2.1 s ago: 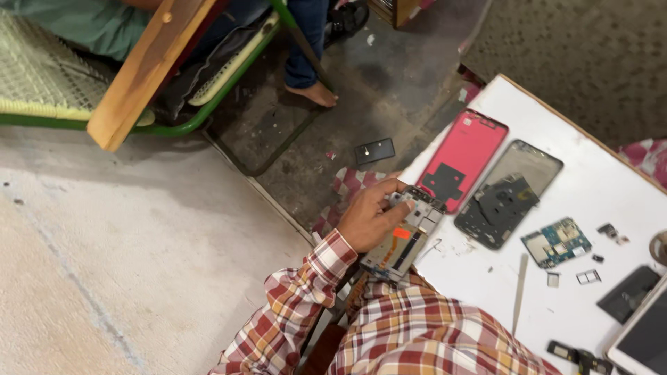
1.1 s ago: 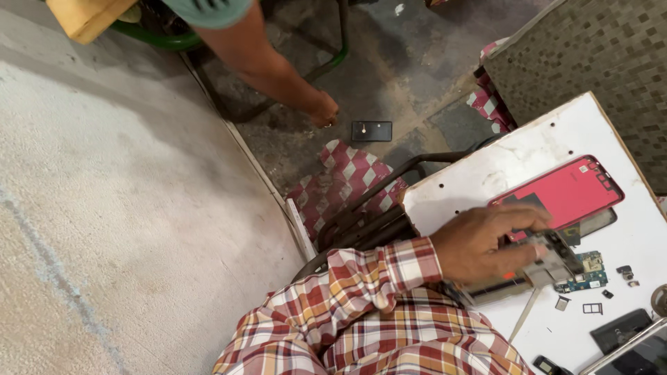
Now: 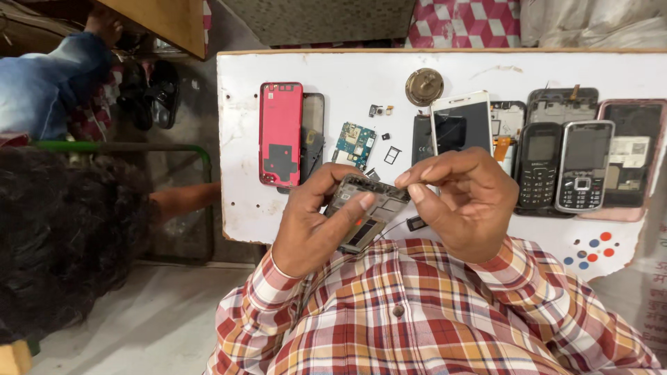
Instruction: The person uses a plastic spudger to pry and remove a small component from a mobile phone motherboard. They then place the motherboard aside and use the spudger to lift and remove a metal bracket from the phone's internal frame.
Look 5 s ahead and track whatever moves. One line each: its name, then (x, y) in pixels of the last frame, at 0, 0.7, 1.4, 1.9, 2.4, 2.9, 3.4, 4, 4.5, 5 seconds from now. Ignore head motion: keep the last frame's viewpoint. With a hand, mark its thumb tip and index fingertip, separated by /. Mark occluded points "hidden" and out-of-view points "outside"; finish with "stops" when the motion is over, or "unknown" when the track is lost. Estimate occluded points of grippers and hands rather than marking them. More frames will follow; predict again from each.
phone internal frame with orange sticker: (364, 215) (346, 226) (342, 230) (345, 233) (346, 235) (353, 236) (352, 236) (352, 225) (361, 204) (358, 212)
left hand: (369, 200)/(364, 182) (348, 191)/(346, 176) (347, 195)/(344, 178) (347, 199)/(344, 182) (349, 200)/(344, 183) (356, 203)/(353, 186) (356, 206)/(351, 187) (352, 195)/(354, 175) (358, 165)/(364, 147) (356, 172)/(363, 155)
right hand: (420, 185)/(432, 174) (384, 189)/(388, 182) (372, 197)/(380, 192) (376, 192)/(381, 184) (372, 201)/(377, 196) (389, 184)/(387, 173) (383, 200)/(389, 194) (386, 172)/(386, 164) (387, 145)/(391, 137) (383, 151)/(387, 143)

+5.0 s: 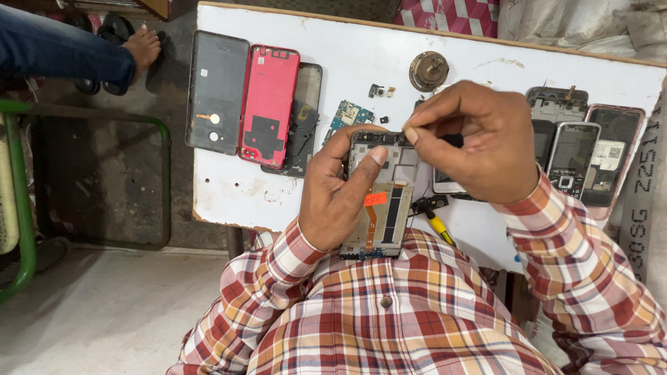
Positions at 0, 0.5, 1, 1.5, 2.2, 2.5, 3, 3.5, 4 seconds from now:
phone internal frame with orange sticker: (377, 195) (388, 198) (389, 197) (389, 195) (388, 195) (388, 195) (391, 198) stops
thin flat spudger: hidden (417, 135) (429, 137) hidden hidden hidden (438, 133) (427, 138) (417, 143)
left hand: (381, 151)/(388, 135) (389, 161)/(394, 143) (390, 162)/(392, 139) (391, 165)/(387, 135) (390, 163)/(385, 135) (390, 161)/(387, 136) (392, 164)/(387, 141) (391, 163)/(386, 143) (396, 166)/(391, 145)
right hand: (412, 131)/(417, 124) (424, 130)/(429, 120) (427, 138)/(431, 131) (435, 150)/(443, 139) (426, 153)/(434, 145) (418, 156)/(429, 154) (428, 141)/(431, 130) (424, 154)/(428, 146) (424, 141)/(423, 130)

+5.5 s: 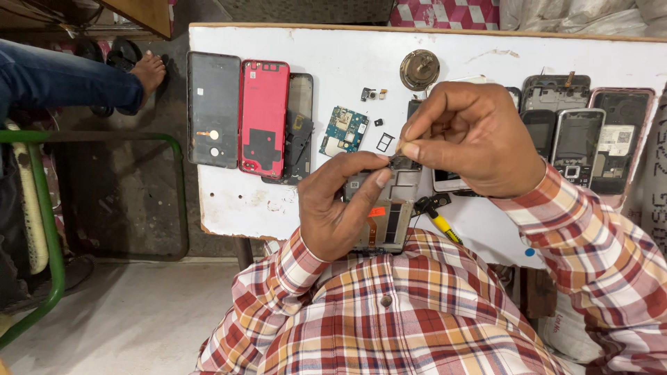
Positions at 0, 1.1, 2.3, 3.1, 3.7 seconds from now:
phone internal frame with orange sticker: (380, 205) (392, 185) (395, 190) (391, 175) (418, 156)
thin flat spudger: (402, 149) (389, 143) (385, 149) hidden hidden
left hand: (382, 176)/(380, 161) (359, 159)/(355, 120) (363, 163)/(369, 131) (356, 156)/(346, 114) (386, 200)/(388, 143)
right hand: (408, 148)/(415, 140) (389, 146)/(402, 155) (385, 164)/(393, 162) (425, 142)/(438, 140) (481, 106)/(495, 102)

